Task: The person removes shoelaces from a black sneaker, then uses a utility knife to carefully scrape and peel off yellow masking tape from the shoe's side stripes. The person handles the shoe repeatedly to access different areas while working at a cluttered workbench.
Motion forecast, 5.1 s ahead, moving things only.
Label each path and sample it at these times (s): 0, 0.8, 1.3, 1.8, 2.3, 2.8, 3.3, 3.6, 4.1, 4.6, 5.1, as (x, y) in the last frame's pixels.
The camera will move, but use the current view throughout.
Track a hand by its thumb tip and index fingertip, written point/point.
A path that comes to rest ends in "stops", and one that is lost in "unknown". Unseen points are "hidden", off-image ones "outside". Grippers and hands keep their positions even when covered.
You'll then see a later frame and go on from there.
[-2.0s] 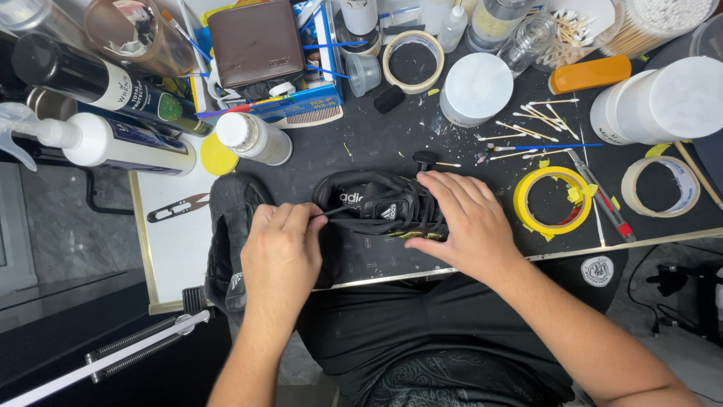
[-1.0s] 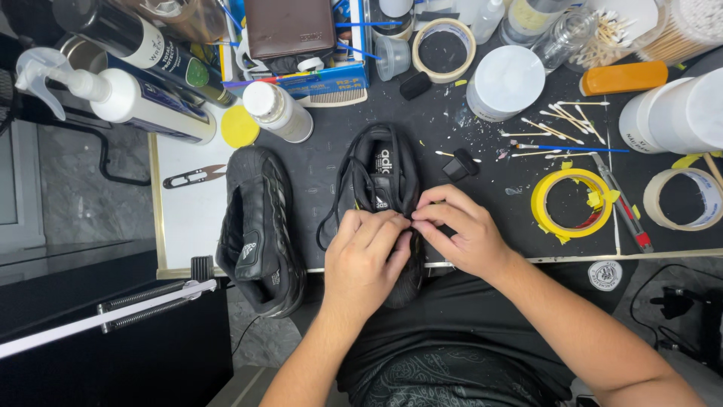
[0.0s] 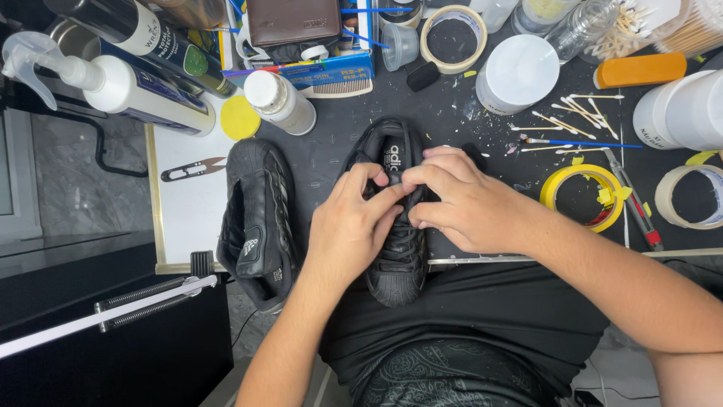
black sneaker with taped stripes: (393, 211) (390, 213) (389, 212) (391, 213) (390, 212) (386, 211) (388, 208) (386, 206) (388, 203) (377, 219) (383, 208)
left hand: (398, 211)/(410, 187) (392, 211)/(387, 196) (371, 222)/(374, 210) (369, 234)/(376, 217) (370, 232)/(385, 215) (376, 228)/(373, 219) (376, 220)/(381, 206) (365, 210)/(377, 197) (361, 207)/(379, 185) (402, 164)/(413, 116) (409, 132)/(410, 128)
right hand: (423, 228)/(422, 219) (414, 229)/(407, 212) (434, 220)/(408, 205) (392, 200)/(384, 190) (391, 194)/(386, 181) (385, 187)/(381, 179) (394, 157)/(397, 159) (397, 154)/(399, 157) (408, 146)/(420, 131) (418, 194)/(430, 159) (452, 148)/(458, 123)

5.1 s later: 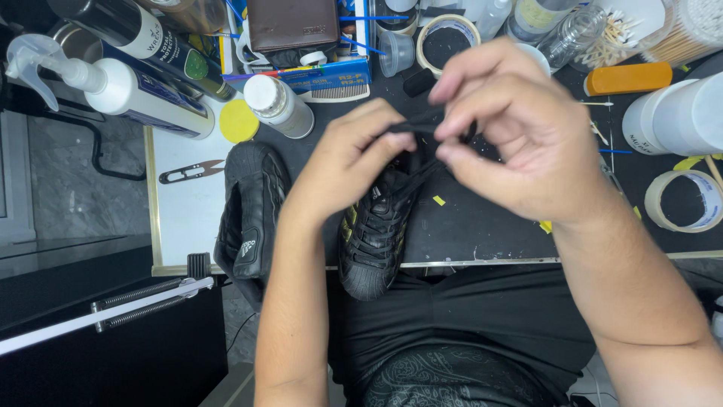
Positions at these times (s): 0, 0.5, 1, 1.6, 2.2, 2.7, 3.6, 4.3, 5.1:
black sneaker with taped stripes: (380, 213) (382, 211) (385, 213) (385, 214) (396, 221) (397, 224) (407, 224) (421, 228) (421, 221)
gray and red utility knife: (621, 200) (621, 200) (621, 200) (621, 200) (624, 190) (644, 193) (624, 227) (538, 256) (531, 225)
left hand: (403, 138)/(404, 133) (388, 139)/(390, 131) (378, 162)/(382, 145) (391, 179)/(387, 180) (396, 171)/(393, 164) (385, 176)/(389, 168) (420, 170)/(396, 184) (438, 178)/(425, 185) (432, 252)/(431, 174)
right hand: (445, 153)/(450, 130) (426, 149)/(425, 137) (405, 177)/(404, 163) (519, 188)/(513, 171) (624, 207)/(628, 184) (633, 201)/(656, 190) (602, 220)/(621, 211) (492, 262)/(496, 245) (473, 236)/(468, 222)

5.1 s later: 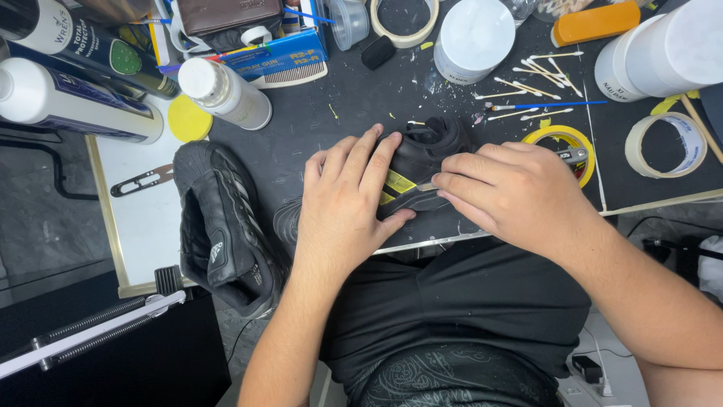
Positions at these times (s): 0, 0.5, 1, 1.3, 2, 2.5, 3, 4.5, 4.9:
black sneaker with taped stripes: (390, 187) (390, 186) (390, 186) (390, 185) (379, 182) (379, 182) (371, 180) stops
gray and red utility knife: (503, 172) (495, 171) (485, 172) (484, 174) (476, 188) (478, 184) (465, 184) (481, 174) (479, 172)
yellow masking tape strip: (399, 182) (399, 182) (399, 182) (394, 176) (368, 167) hidden hidden hidden hidden
right hand: (447, 196)/(440, 181) (455, 197)/(413, 182) (452, 197)/(413, 183) (444, 198)/(443, 174) (445, 201)/(463, 177) (436, 207)/(446, 185) (422, 207)/(416, 191) (438, 207)/(419, 187) (432, 207)/(417, 187)

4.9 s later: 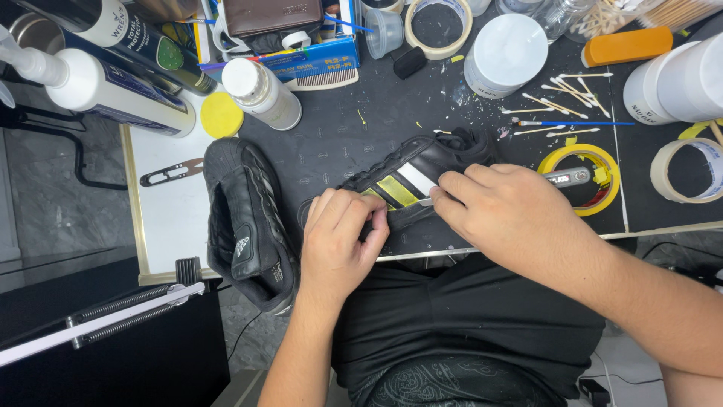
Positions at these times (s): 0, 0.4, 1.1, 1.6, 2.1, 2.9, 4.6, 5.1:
gray and red utility knife: (511, 188) (512, 189) (507, 188) (503, 188) (485, 190) (489, 192) (477, 201) (479, 201)
yellow masking tape strip: (396, 191) (396, 191) (396, 191) (396, 191) (393, 189) (306, 177) hidden hidden
left hand: (383, 213)/(379, 207) (384, 214)/(380, 209) (383, 212)/(379, 206) (382, 212)/(378, 206) (394, 214)/(389, 206) (306, 173)/(298, 174) (361, 215)/(363, 207) (362, 216)/(364, 207)
right hand: (457, 219)/(443, 198) (457, 220)/(444, 201) (454, 219)/(441, 196) (452, 218)/(424, 196) (449, 216)/(415, 196) (440, 217)/(437, 203) (431, 218)/(416, 199) (433, 222)/(419, 199)

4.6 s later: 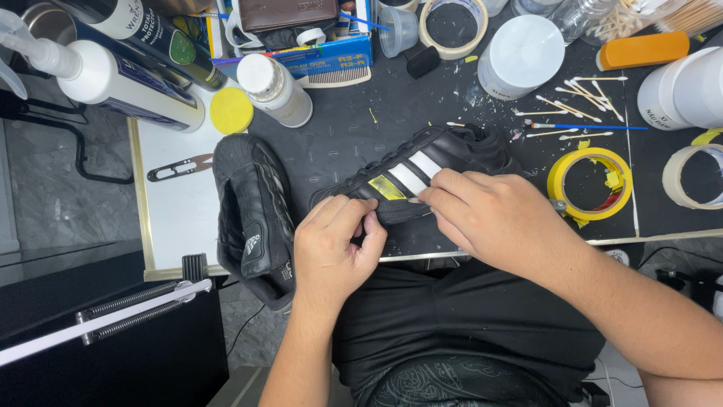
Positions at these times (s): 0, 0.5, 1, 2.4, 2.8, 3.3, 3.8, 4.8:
black sneaker with taped stripes: (409, 177) (408, 177) (410, 177) (410, 177) (410, 177) (411, 177) (410, 177) (414, 205)
gray and red utility knife: (488, 203) (491, 203) (485, 202) (483, 200) (491, 199) (484, 198) (451, 197) (488, 243)
yellow masking tape strip: (386, 188) (386, 188) (386, 188) (386, 188) (386, 188) (386, 188) (388, 188) (311, 237)
left hand: (370, 213)/(373, 206) (371, 214)/(374, 205) (372, 214)/(375, 205) (372, 214)/(375, 205) (372, 214)/(373, 205) (374, 213)/(375, 204) (382, 197)/(374, 194) (293, 224)/(313, 221)
right hand: (441, 218)/(427, 199) (443, 222)/(429, 200) (440, 219)/(428, 197) (438, 229)/(407, 199) (441, 222)/(417, 198) (435, 222)/(415, 194) (441, 213)/(440, 189) (454, 240)/(478, 235)

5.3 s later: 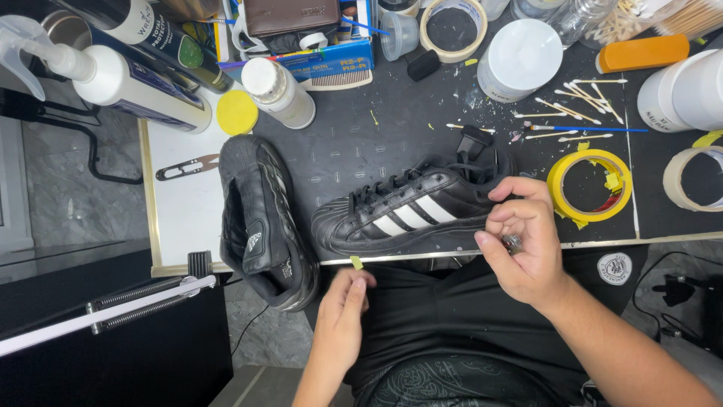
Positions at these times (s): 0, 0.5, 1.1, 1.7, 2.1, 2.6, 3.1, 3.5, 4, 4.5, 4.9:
black sneaker with taped stripes: (413, 210) (415, 204) (420, 220) (418, 208) (419, 200) (434, 207) (416, 202) (407, 201) (426, 194) (426, 194) (424, 199)
gray and red utility knife: (511, 242) (522, 243) (541, 234) (511, 160) (595, 211) (540, 280) (524, 266) (536, 256) (558, 232) (551, 242) (573, 234)
yellow masking tape strip: (357, 262) (366, 279) (345, 290) (377, 315) (475, 318) hidden hidden hidden hidden hidden hidden
left hand: (362, 280)/(363, 276) (364, 283)/(371, 286) (317, 257)/(333, 272) (392, 307)/(393, 308) (489, 322)/(484, 332) (375, 251)/(391, 252) (305, 157)/(316, 140) (295, 153)/(315, 137) (352, 234)/(367, 227) (485, 277)/(484, 267) (482, 256)/(482, 223)
right hand: (483, 232)/(497, 216) (477, 230)/(515, 206) (492, 245)/(518, 188) (499, 143)/(464, 104) (545, 209)/(549, 191) (490, 290)/(513, 241) (492, 271)/(504, 227) (496, 256)/(504, 214) (518, 228)/(529, 208) (512, 240)/(519, 217) (535, 218)/(541, 201)

